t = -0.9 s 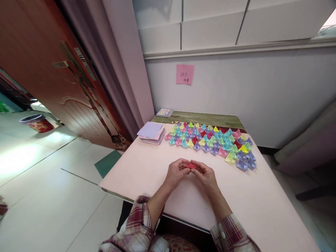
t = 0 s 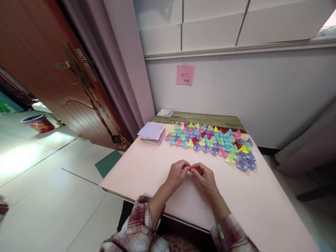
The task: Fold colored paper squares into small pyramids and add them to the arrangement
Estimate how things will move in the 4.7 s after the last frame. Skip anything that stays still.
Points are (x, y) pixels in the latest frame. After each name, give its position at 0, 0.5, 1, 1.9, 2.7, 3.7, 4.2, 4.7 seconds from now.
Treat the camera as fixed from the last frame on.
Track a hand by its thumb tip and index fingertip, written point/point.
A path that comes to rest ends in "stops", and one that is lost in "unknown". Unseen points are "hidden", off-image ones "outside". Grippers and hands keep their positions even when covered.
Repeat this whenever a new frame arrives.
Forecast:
left hand: (189, 167)/(191, 169) (190, 167)/(190, 169) (174, 158)/(176, 158) (185, 166)/(188, 166) (192, 172)/(193, 173) (186, 169)/(191, 171) (188, 175)/(189, 175) (187, 172)/(188, 173)
right hand: (192, 169)/(191, 169) (192, 169)/(192, 168) (205, 162)/(204, 161) (198, 166)/(197, 166) (196, 171)/(194, 172) (199, 172)/(193, 171) (195, 171)/(197, 175) (196, 173)/(193, 171)

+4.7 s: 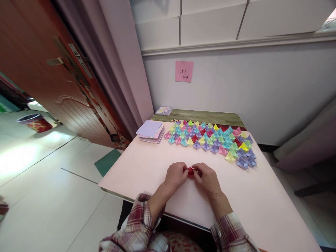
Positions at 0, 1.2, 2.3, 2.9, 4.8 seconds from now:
red paper pyramid: (191, 172) (193, 172) (192, 169) (193, 169) (218, 157)
right hand: (196, 171)/(193, 170) (197, 170)/(193, 169) (195, 168)/(195, 169) (197, 173)/(192, 168) (220, 165)/(227, 162)

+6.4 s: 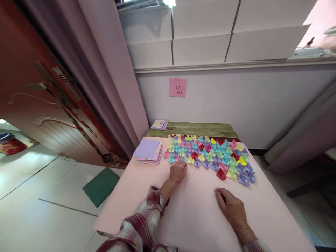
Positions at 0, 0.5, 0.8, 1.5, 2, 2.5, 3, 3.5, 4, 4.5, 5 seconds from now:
lavender paper square: (147, 149) (147, 149) (147, 149) (147, 149) (146, 150) (147, 150) (170, 177) (177, 194) (184, 196) (184, 193) (186, 192)
left hand: (185, 166)/(186, 168) (183, 164)/(185, 163) (179, 163)/(180, 158) (154, 157)/(150, 152) (153, 162)/(151, 159) (149, 153)/(148, 153) (178, 193)/(180, 195) (172, 211)/(176, 205) (169, 207)/(178, 202) (171, 199)/(178, 197) (178, 182)/(175, 185)
right hand: (218, 193)/(217, 191) (218, 192)/(217, 190) (218, 192)/(217, 190) (218, 195)/(218, 192) (218, 195)/(218, 193) (218, 195)/(217, 192) (215, 197)/(214, 189) (196, 201)/(187, 193) (202, 206)/(193, 193) (199, 203)/(194, 199) (197, 191)/(197, 187)

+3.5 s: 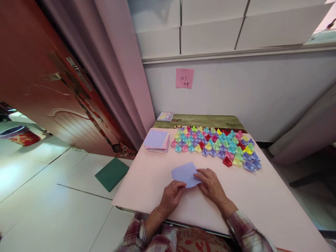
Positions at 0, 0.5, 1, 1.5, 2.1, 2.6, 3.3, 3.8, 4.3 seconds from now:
lavender paper square: (186, 174) (193, 176) (192, 174) (196, 171) (198, 171) (194, 173) (194, 168) (200, 160) (189, 161)
left hand: (182, 189)/(185, 184) (178, 187)/(186, 182) (180, 181)/(186, 178) (187, 164)/(184, 167) (189, 161)/(187, 162) (189, 159)/(187, 156) (194, 166)/(194, 169) (178, 154)/(185, 161) (188, 161)/(188, 163)
right hand: (203, 183)/(195, 175) (208, 186)/(201, 175) (206, 184)/(201, 181) (206, 171)/(204, 170) (210, 167)/(210, 170) (198, 167)/(199, 172) (197, 168)/(202, 176) (206, 163)/(207, 163) (207, 172)/(207, 161)

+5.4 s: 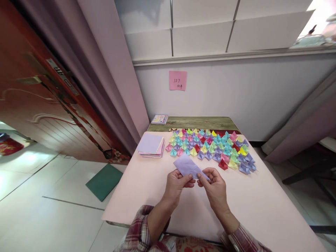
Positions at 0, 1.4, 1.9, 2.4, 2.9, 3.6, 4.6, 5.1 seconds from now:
lavender paper square: (190, 169) (191, 170) (191, 165) (192, 170) (189, 168) (183, 171) (186, 182) (186, 182)
left hand: (193, 174)/(192, 172) (192, 172)/(189, 173) (186, 168)/(187, 165) (188, 169)/(189, 167) (187, 173)/(186, 165) (183, 173)/(183, 177) (183, 179)/(189, 178) (181, 179)/(188, 180)
right hand: (198, 174)/(203, 173) (196, 176)/(196, 179) (197, 177)/(205, 157) (197, 180)/(196, 175) (196, 175)/(201, 169) (187, 179)/(190, 182) (189, 177)/(187, 179) (189, 178)/(185, 179)

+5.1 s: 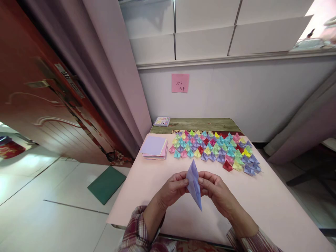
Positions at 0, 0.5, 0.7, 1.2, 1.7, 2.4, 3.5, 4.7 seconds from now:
lavender paper square: (194, 183) (196, 181) (194, 182) (193, 185) (195, 188) (192, 180) (188, 175) (196, 185)
left hand: (190, 180)/(196, 181) (191, 173)/(191, 177) (189, 169)/(191, 176) (191, 170)/(193, 175) (193, 171)/(197, 177) (186, 167)/(190, 170) (182, 165)/(182, 165) (197, 183)/(193, 185)
right hand: (197, 179)/(193, 181) (196, 180)/(196, 183) (199, 180)/(196, 179) (202, 178)/(195, 174) (202, 179)/(196, 165) (200, 175)/(204, 160) (188, 188)/(188, 183) (196, 175)/(196, 178)

